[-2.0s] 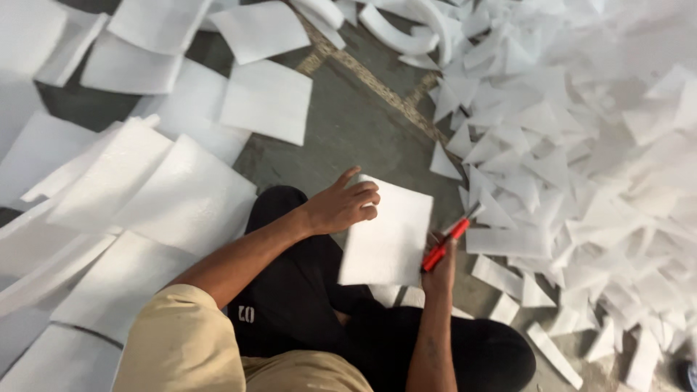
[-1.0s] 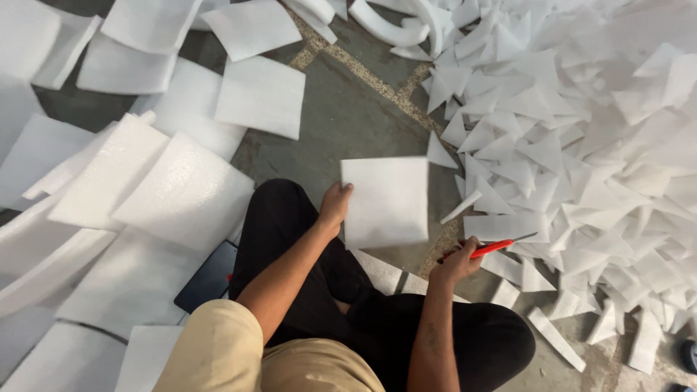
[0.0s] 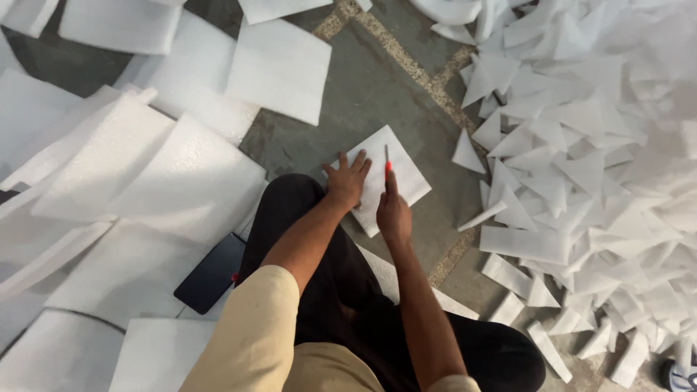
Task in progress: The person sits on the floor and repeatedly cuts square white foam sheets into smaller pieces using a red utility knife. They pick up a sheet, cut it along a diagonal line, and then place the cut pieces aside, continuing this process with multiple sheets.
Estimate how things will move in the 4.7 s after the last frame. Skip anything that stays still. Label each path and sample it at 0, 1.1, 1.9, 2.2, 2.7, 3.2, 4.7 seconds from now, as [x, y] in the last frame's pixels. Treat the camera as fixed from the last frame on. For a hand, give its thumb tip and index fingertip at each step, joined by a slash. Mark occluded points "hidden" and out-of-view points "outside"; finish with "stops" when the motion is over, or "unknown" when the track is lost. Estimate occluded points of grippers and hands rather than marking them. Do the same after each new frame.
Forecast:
red utility knife: [388, 170] [373, 261] [385, 148] [382, 137] [374, 256] [382, 195] [384, 211]
right hand: [385, 194]/[393, 167] [374, 287]/[377, 260] [382, 172]/[388, 147] [381, 155]/[384, 135] [375, 279]/[379, 253] [380, 219]/[389, 194] [381, 236]/[390, 211]

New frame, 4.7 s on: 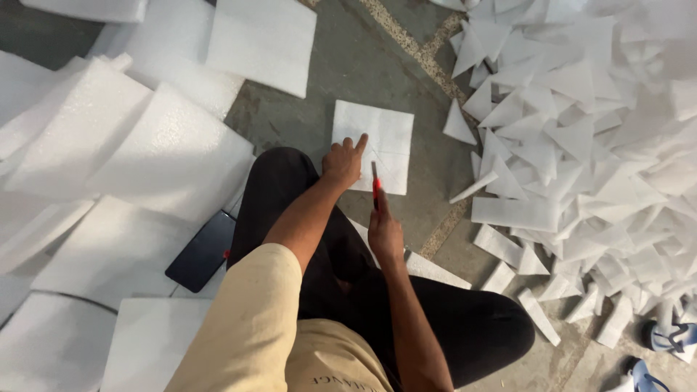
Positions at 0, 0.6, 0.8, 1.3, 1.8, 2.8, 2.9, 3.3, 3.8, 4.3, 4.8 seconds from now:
red utility knife: [377, 187] [376, 127] [377, 149] [400, 208] [441, 207] [413, 191] [414, 200] [412, 194] [400, 226] [412, 219] [411, 212]
square white foam sheet: [371, 147] [372, 147] [372, 147] [379, 156] [403, 191] [396, 183] [392, 187] [383, 191] [376, 232] [387, 216] [390, 248]
left hand: [359, 177]/[363, 136] [353, 157]/[362, 133] [352, 160]/[363, 132] [356, 169]/[371, 148] [384, 181]/[377, 164] [402, 187]/[387, 169] [396, 185]/[384, 169] [380, 180]/[379, 170] [370, 249]/[376, 211] [379, 229]/[375, 199] [394, 279]/[403, 211]
right hand: [374, 212]/[383, 187] [374, 148]/[380, 125] [376, 169]/[380, 144] [394, 229]/[400, 225] [424, 199]/[423, 202] [402, 201]/[393, 201] [400, 207]/[398, 197] [390, 208]/[388, 202] [380, 242]/[406, 208] [390, 234]/[411, 214] [406, 221]/[404, 212]

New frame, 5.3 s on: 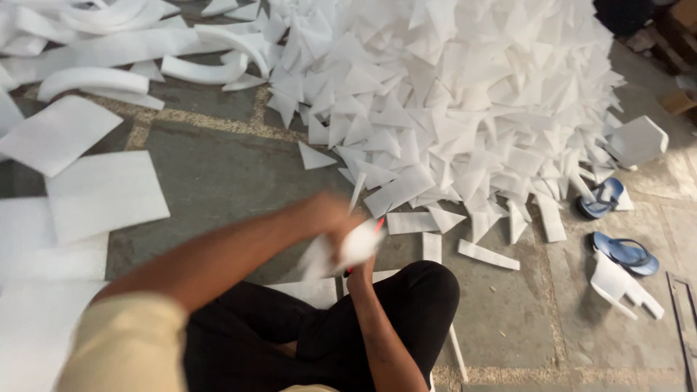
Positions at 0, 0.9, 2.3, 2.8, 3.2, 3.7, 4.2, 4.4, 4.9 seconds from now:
red utility knife: [379, 225] [355, 239] [365, 224] [394, 220] [340, 232] [279, 206] [261, 182] [269, 196] [311, 269]
square white foam sheet: [107, 195] [119, 195] [301, 233] [288, 229] [278, 224] [269, 214] [267, 214] [266, 214] [266, 205]
left hand: [358, 232]/[388, 193] [135, 194]/[73, 195] [257, 226]/[249, 218] [264, 233]/[263, 232] [268, 242]/[272, 216] [264, 232]/[258, 208] [265, 229]/[259, 209] [264, 227]/[258, 209] [275, 235]/[269, 227]
right hand: [367, 234]/[355, 236] [346, 243]/[344, 241] [352, 235]/[357, 236] [376, 227]/[380, 225] [336, 248]/[341, 231] [286, 228]/[283, 203] [270, 200]/[264, 180] [278, 211]/[271, 195] [323, 291]/[318, 266]

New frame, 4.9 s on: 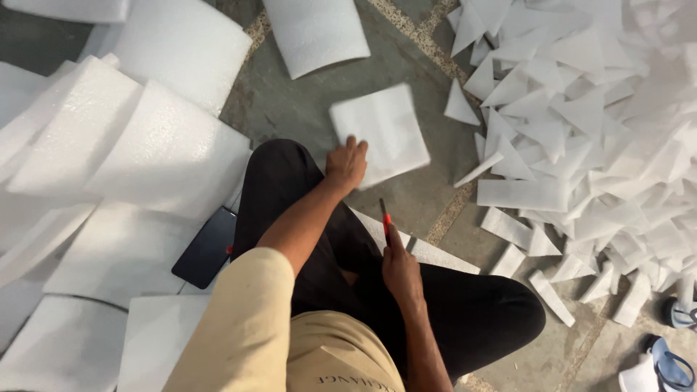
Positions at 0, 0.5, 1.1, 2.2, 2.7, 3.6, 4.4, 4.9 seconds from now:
red utility knife: [387, 222] [382, 162] [383, 104] [384, 137] [382, 157] [383, 172] [383, 180] [427, 183]
square white foam sheet: [380, 135] [376, 139] [378, 146] [379, 146] [380, 146] [377, 149] [378, 148] [395, 169]
left hand: [362, 163]/[359, 151] [357, 175]/[363, 120] [359, 173]/[363, 126] [365, 177]/[363, 130] [361, 168]/[365, 130] [363, 171]/[370, 130] [363, 166]/[370, 130] [364, 176]/[376, 150]
right hand: [389, 249]/[395, 223] [380, 187]/[388, 162] [382, 126]/[386, 103] [382, 160]/[390, 135] [382, 176]/[386, 154] [382, 195]/[391, 171] [384, 199]/[387, 179] [417, 204]/[426, 196]

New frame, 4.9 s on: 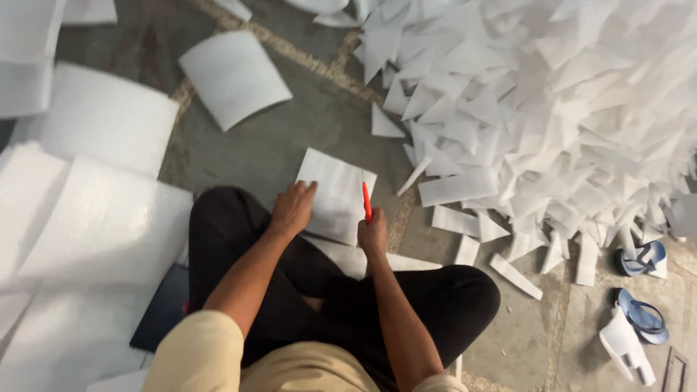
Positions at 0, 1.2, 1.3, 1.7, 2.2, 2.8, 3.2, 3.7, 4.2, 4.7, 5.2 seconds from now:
red utility knife: [367, 200] [350, 209] [350, 213] [342, 236] [349, 222] [361, 222] [381, 232] [376, 217] [371, 213] [374, 207] [430, 209]
square white foam sheet: [334, 196] [325, 217] [325, 216] [326, 232] [335, 232] [341, 262] hidden hidden hidden hidden hidden
curved square white foam sheet: [235, 78] [235, 78] [235, 78] [235, 78] [235, 78] [235, 78] [235, 78] [235, 78] [242, 88] [321, 185] [360, 224]
left hand: [308, 209]/[312, 183] [314, 197]/[312, 185] [312, 194]/[308, 184] [326, 218]/[327, 203] [331, 243]/[324, 217] [347, 269]/[344, 223] [468, 200]/[528, 190] [352, 157]/[351, 119] [259, 137]/[240, 94] [289, 206]/[312, 197] [343, 174]/[345, 190]
right hand: [364, 221]/[370, 212] [333, 226]/[333, 221] [333, 227]/[334, 221] [331, 244]/[337, 228] [336, 242]/[346, 222] [352, 227]/[353, 230] [382, 224]/[377, 223] [363, 221]/[359, 225] [357, 224]/[356, 224] [361, 215]/[376, 201] [412, 208]/[400, 215]

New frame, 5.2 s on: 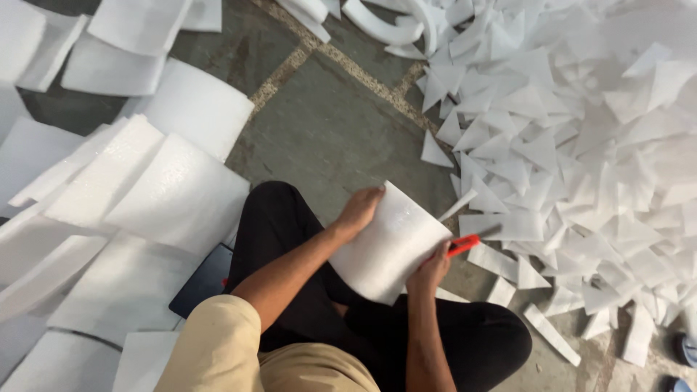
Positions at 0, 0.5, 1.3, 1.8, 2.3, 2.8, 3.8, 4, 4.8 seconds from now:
red utility knife: [463, 245] [482, 251] [358, 189] [348, 151] [353, 255] [360, 239] [346, 161] [346, 215] [349, 182]
curved square white foam sheet: [390, 242] [376, 204] [347, 185] [343, 184] [342, 182] [344, 184] [337, 181] [336, 181] [342, 180]
left hand: [384, 191]/[382, 207] [340, 184]/[333, 181] [337, 196]/[344, 173] [336, 194]/[341, 174] [334, 196]/[341, 170] [335, 204]/[336, 179] [334, 217]/[334, 175] [332, 214]/[333, 173] [337, 215]/[332, 174]
right hand: [444, 240]/[431, 244] [463, 243]/[461, 243] [357, 212]/[364, 186] [348, 169]/[350, 149] [357, 274]/[356, 252] [361, 265]/[367, 240] [350, 180]/[351, 165] [349, 232]/[348, 211] [349, 201]/[353, 176]

